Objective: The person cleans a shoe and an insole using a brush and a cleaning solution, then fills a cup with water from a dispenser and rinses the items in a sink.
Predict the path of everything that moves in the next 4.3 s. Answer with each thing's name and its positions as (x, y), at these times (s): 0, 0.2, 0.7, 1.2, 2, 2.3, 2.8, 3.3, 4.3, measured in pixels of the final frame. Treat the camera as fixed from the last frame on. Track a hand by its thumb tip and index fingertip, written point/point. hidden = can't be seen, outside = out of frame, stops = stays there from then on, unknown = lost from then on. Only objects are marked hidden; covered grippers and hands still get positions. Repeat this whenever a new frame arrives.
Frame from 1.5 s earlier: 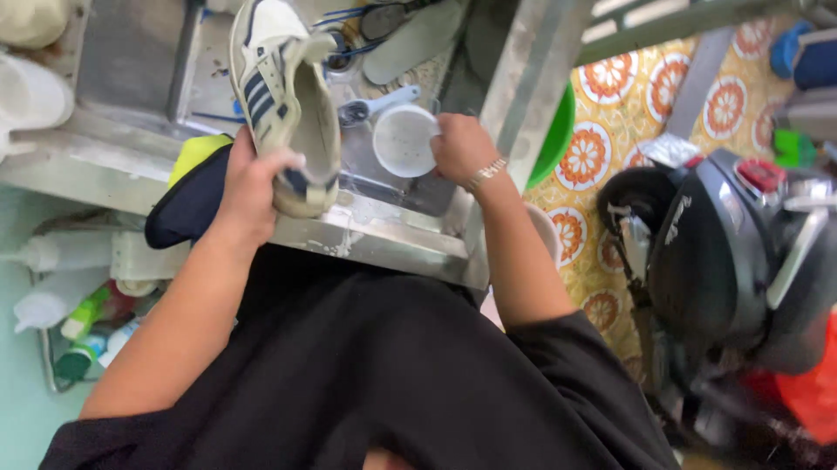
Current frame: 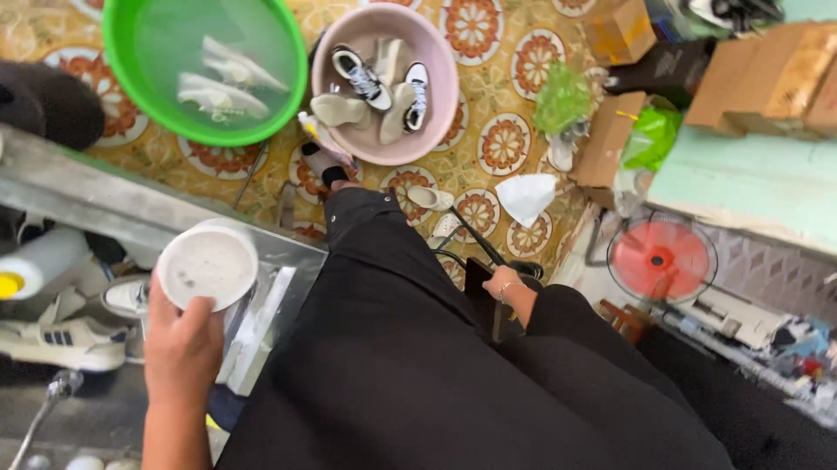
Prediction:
white plastic cup: (209, 266) (211, 258) (272, 302) (386, 234) (682, 206) (712, 248) (748, 311) (776, 369) outside
dark round-seat chair with backrest: (504, 287) (505, 296) (506, 311) (514, 308) (521, 313) (521, 313) (521, 313) hidden hidden
left hand: (217, 309)/(211, 305) (225, 303)/(220, 299) (271, 354)/(268, 354) (392, 279)/(392, 277) (696, 216)/(711, 213) (742, 247)/(751, 248) (812, 321)/outside (807, 397)/(818, 394) outside
right hand: (482, 285)/(495, 284) (488, 296)/(500, 295) (494, 322)/(509, 327) (500, 316)/(516, 309) (517, 326)/(512, 310) (635, 279)/(640, 279) (772, 304)/(758, 318) (805, 391)/(817, 406) outside

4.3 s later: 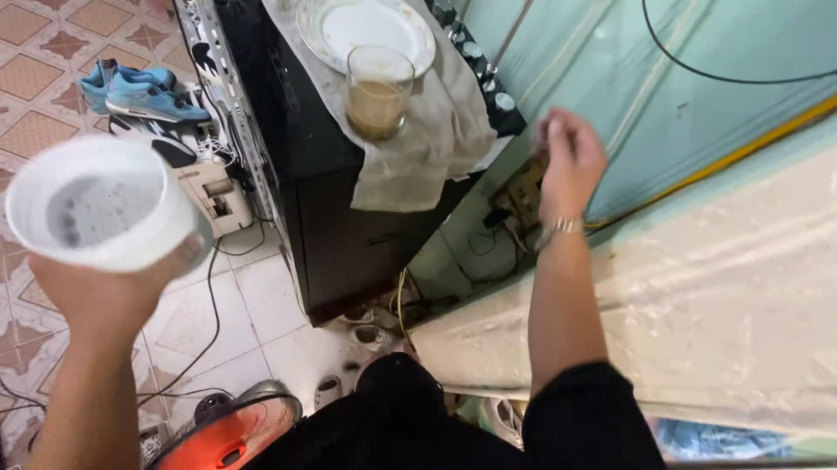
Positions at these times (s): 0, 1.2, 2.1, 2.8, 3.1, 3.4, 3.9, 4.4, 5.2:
white plastic cup: (107, 209) (359, 2) (368, 3) (375, 5) (371, 4) stops
left hand: (197, 233)/(110, 188) (379, 3)/outside (380, 14)/outside outside outside (368, 3)/outside (367, 6)/outside stops
right hand: (557, 122)/(551, 113) (447, 20)/(431, 2) (438, 17)/outside (439, 20)/outside (440, 23)/outside (438, 17)/outside stops

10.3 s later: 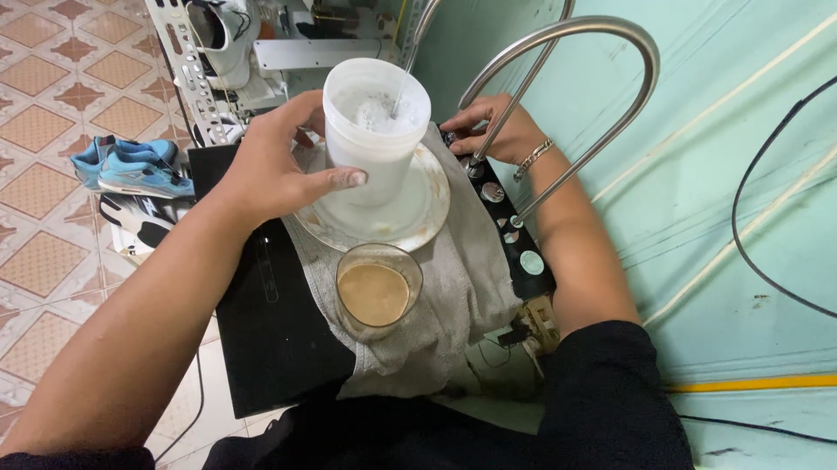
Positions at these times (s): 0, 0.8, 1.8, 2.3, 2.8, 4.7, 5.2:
left hand: (363, 183)/(341, 101) (363, 182)/(341, 100) (362, 184)/(341, 101) (364, 186)/(339, 100) (341, 137)/(339, 111) unknown
right hand: (453, 152)/(445, 128) (456, 149)/(447, 131) (443, 139)/(472, 139) (439, 134)/(478, 147) (485, 118)/(499, 129) outside outside

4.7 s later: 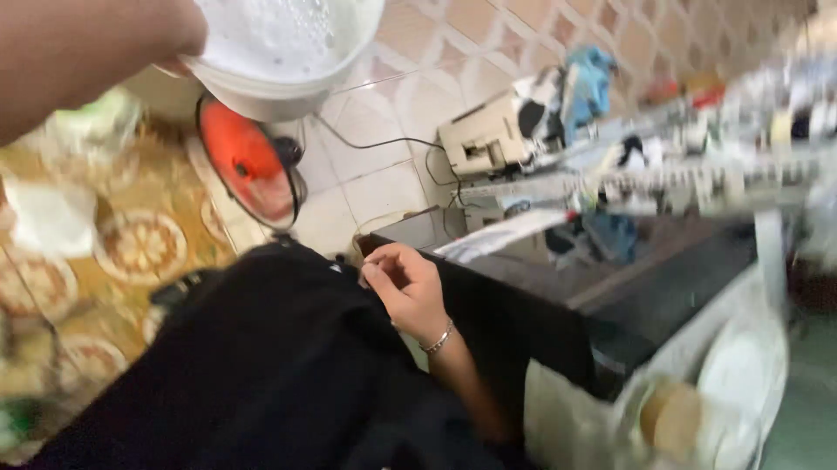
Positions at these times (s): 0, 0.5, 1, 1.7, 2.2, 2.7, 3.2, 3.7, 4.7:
right hand: (368, 269)/(372, 262) (297, 191)/(300, 186) (178, 146)/(181, 143) outside outside unknown

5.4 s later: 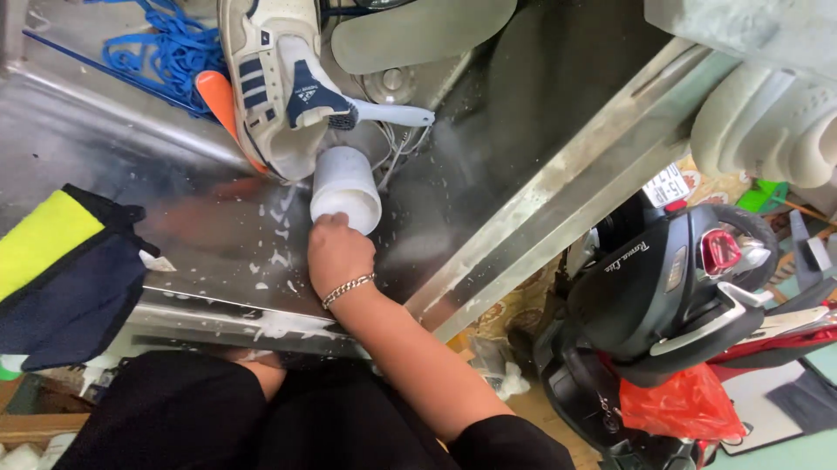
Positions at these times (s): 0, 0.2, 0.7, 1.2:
white sneaker with navy stripes: (277, 81) (277, 81) (276, 60) (266, 181)
left hand: (318, 232)/(317, 197) (320, 231)/(320, 196) (301, 226)/(310, 194) (252, 353)/(268, 324)
right hand: (327, 237)/(330, 233) (304, 228)/(322, 228) (273, 186)/(281, 165) (282, 278)/(290, 256)

